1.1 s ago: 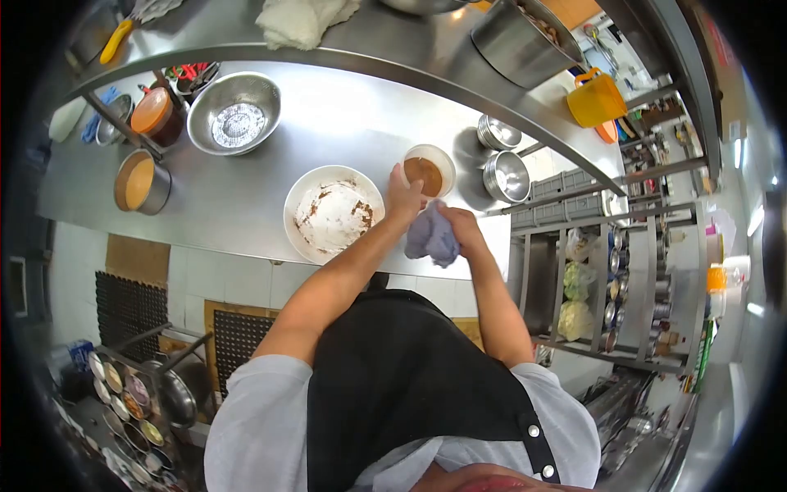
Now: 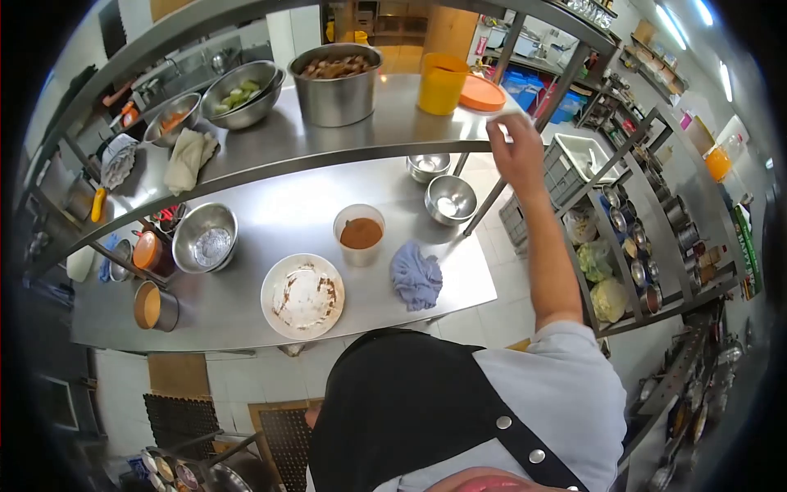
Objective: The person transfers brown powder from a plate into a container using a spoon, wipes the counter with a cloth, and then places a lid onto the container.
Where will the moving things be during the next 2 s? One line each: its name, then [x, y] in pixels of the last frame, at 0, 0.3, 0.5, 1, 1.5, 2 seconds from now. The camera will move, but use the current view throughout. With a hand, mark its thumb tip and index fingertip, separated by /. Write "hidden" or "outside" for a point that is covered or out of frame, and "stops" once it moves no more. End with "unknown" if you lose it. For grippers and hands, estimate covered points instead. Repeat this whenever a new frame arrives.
orange round lid: [481, 93] [493, 108] [502, 127] [366, 219] [347, 230] [375, 290]
translucent plastic container of brown powder: [359, 234] [359, 234] [359, 234] [359, 234] [359, 234] [373, 304]
left hand: [320, 398]/[317, 402] [344, 372]/[342, 374] [370, 372]/[368, 371] [358, 337]/[352, 334] [358, 329]/[357, 326] [359, 333]/[380, 338]
right hand: [488, 126]/[493, 126] [492, 134]/[503, 110] [513, 150]/[518, 138] [373, 235]/[372, 226] [330, 216]/[331, 194] [363, 276]/[358, 262]

